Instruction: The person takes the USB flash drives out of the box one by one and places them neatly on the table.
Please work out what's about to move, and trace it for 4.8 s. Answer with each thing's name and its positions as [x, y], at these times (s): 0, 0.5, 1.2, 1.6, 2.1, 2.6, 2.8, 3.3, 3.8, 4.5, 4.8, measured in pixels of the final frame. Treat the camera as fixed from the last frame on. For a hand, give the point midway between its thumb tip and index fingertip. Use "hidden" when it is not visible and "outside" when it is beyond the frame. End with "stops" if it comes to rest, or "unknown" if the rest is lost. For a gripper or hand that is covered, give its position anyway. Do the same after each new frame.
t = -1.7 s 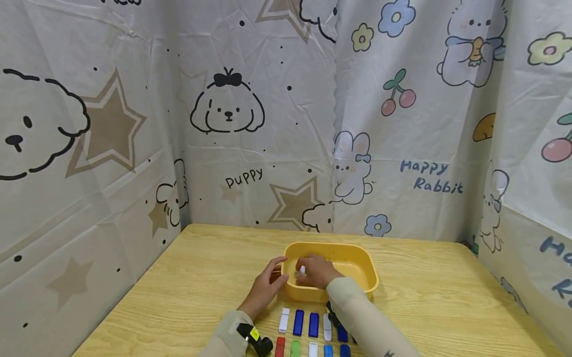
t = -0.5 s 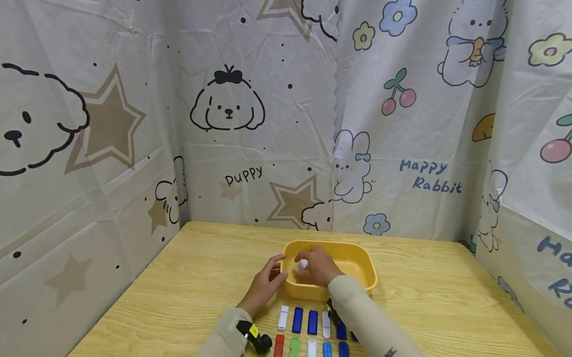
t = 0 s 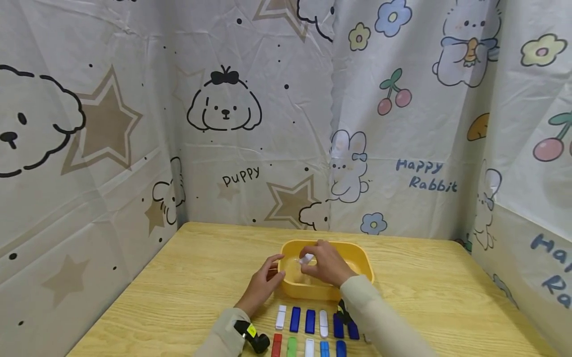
white USB flash drive: [307, 259] [324, 276] [344, 313] [356, 329] [358, 345] [356, 354] stops
right hand: [295, 261] [312, 275] [331, 311] [343, 328] [346, 342] [342, 353] [339, 352] [339, 351] [339, 353] [335, 354] [341, 329]

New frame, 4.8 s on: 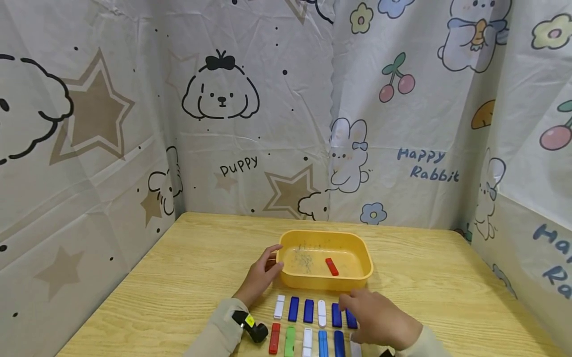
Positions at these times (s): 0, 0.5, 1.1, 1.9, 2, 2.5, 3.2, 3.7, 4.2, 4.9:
red USB flash drive: [332, 267] [332, 267] [332, 267] [331, 267] [331, 266] [331, 265] [332, 265] [332, 259] [337, 255] [354, 290]
right hand: [340, 321] [333, 274] [327, 263] [323, 264] [322, 265] [321, 264] [321, 266] [321, 259] [327, 256] [342, 287]

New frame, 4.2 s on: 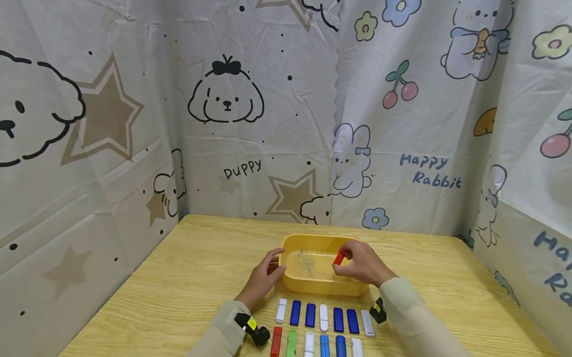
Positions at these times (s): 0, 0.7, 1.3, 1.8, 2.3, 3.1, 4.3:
red USB flash drive: [339, 259] [356, 293] [372, 332] [375, 345] [376, 351] stops
right hand: [329, 260] [344, 291] [356, 328] [357, 339] [356, 348] stops

